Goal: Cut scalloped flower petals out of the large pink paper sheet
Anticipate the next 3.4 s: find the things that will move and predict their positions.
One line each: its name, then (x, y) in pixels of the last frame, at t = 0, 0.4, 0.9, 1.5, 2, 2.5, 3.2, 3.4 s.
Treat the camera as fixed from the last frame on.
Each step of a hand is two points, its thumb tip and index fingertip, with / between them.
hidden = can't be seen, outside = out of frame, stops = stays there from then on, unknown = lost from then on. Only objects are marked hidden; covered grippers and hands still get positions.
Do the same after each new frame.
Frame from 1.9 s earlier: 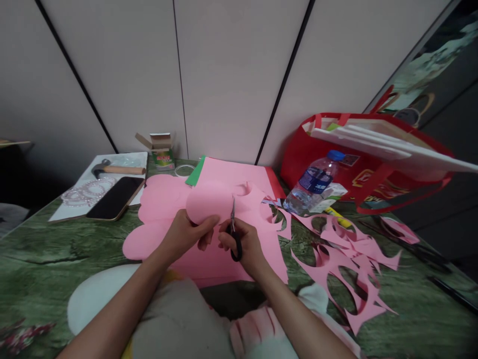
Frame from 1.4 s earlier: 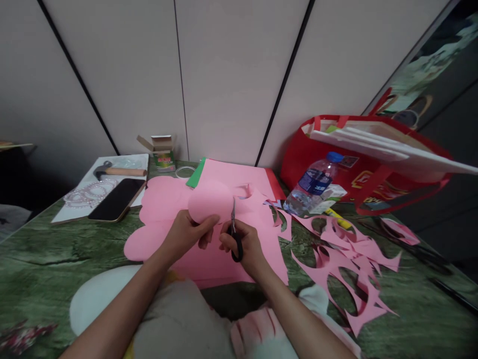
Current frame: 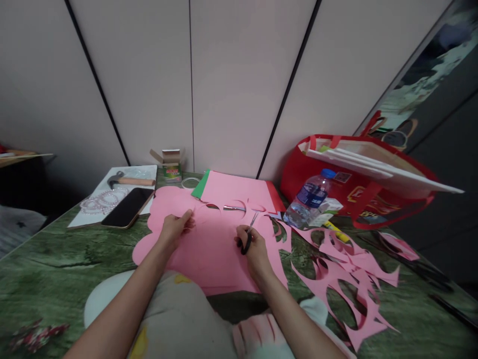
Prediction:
black-handled scissors: (248, 235) (248, 236) (249, 235) (227, 252) (232, 247) (233, 244) stops
pink paper sheet with cut-out holes: (226, 227) (226, 227) (228, 230) (212, 200) (215, 205) (216, 207) (221, 208) (221, 209)
left hand: (196, 210)/(193, 219) (188, 205)/(188, 218) (203, 213)/(203, 219) (202, 204)/(195, 211) (212, 211)/(211, 217) (220, 223)/(219, 219) (221, 230)/(221, 227) (220, 232)/(221, 227)
right hand: (237, 227)/(238, 231) (238, 226)/(239, 231) (240, 224)/(241, 231) (212, 262)/(216, 249) (216, 253)/(219, 243) (219, 246)/(223, 242) (220, 247)/(225, 240) (220, 248)/(223, 238)

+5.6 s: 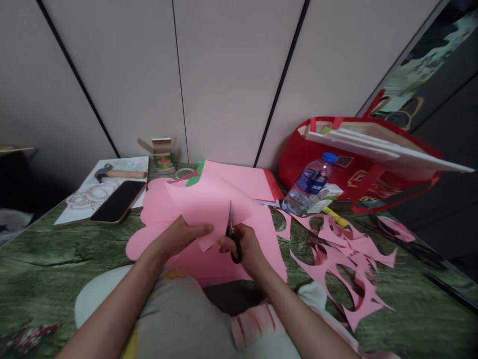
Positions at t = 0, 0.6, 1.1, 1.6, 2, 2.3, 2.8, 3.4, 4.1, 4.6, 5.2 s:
pink paper sheet with cut-out holes: (214, 202) (215, 202) (215, 203) (216, 204) (216, 204) (216, 204) (216, 204) (216, 203) (224, 197) (237, 193) (231, 195)
left hand: (213, 227)/(214, 223) (212, 226)/(212, 222) (213, 219)/(215, 218) (212, 224)/(214, 218) (212, 223)/(213, 217) (212, 223)/(214, 217) (210, 224)/(211, 218) (207, 225)/(208, 218) (204, 247)/(217, 223) (212, 206)/(216, 208) (208, 204)/(209, 207)
right hand: (215, 239)/(225, 235) (215, 239)/(222, 235) (215, 240)/(221, 233) (215, 244)/(225, 246) (215, 243)/(223, 246) (217, 242)/(223, 249) (219, 243)/(221, 249) (217, 244)/(221, 250) (221, 232)/(226, 238) (215, 235)/(214, 237) (217, 238)/(215, 234)

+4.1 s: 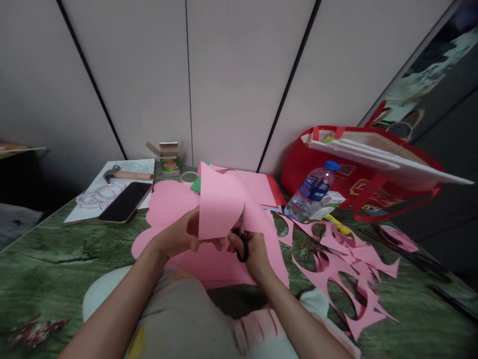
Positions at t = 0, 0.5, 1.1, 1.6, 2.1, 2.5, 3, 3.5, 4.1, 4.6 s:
black-handled scissors: (243, 239) (232, 244) (234, 238) (242, 232) stops
pink paper sheet with cut-out holes: (232, 200) (243, 197) (238, 198) (241, 199) stops
left hand: (212, 247)/(224, 225) (219, 208)/(223, 210) (215, 206)/(216, 210) (221, 216)/(217, 224) stops
right hand: (226, 235)/(231, 240) (221, 236)/(219, 239) (223, 240)/(220, 236) (229, 231)/(230, 230) (231, 231)/(232, 229) stops

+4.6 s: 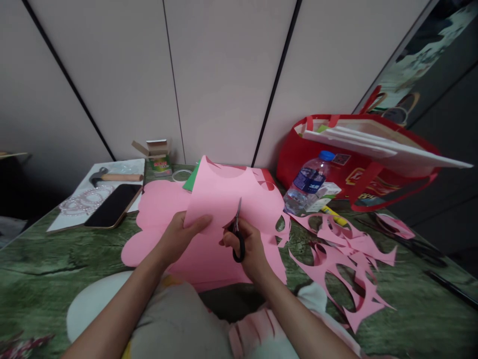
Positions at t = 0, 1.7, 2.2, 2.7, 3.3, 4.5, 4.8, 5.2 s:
left hand: (212, 217)/(210, 225) (206, 213)/(199, 222) (205, 212)/(194, 224) unknown

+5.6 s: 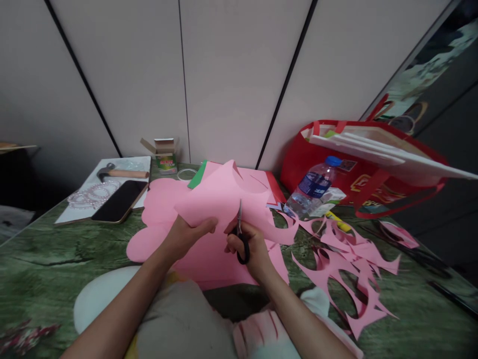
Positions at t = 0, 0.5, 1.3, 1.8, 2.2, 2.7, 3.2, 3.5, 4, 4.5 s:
pink paper sheet with cut-out holes: (233, 196) (232, 196) (231, 198) (231, 199) (230, 198) (231, 198) (230, 198) (230, 197) (229, 198) (226, 205)
left hand: (217, 219)/(214, 222) (216, 219)/(213, 221) (221, 220)/(213, 236) (221, 225)/(213, 234) (221, 224)/(213, 230) (219, 222)/(210, 233) (218, 220)/(210, 232) (216, 220)/(208, 235) (214, 211)/(207, 235) (221, 219)/(212, 241)

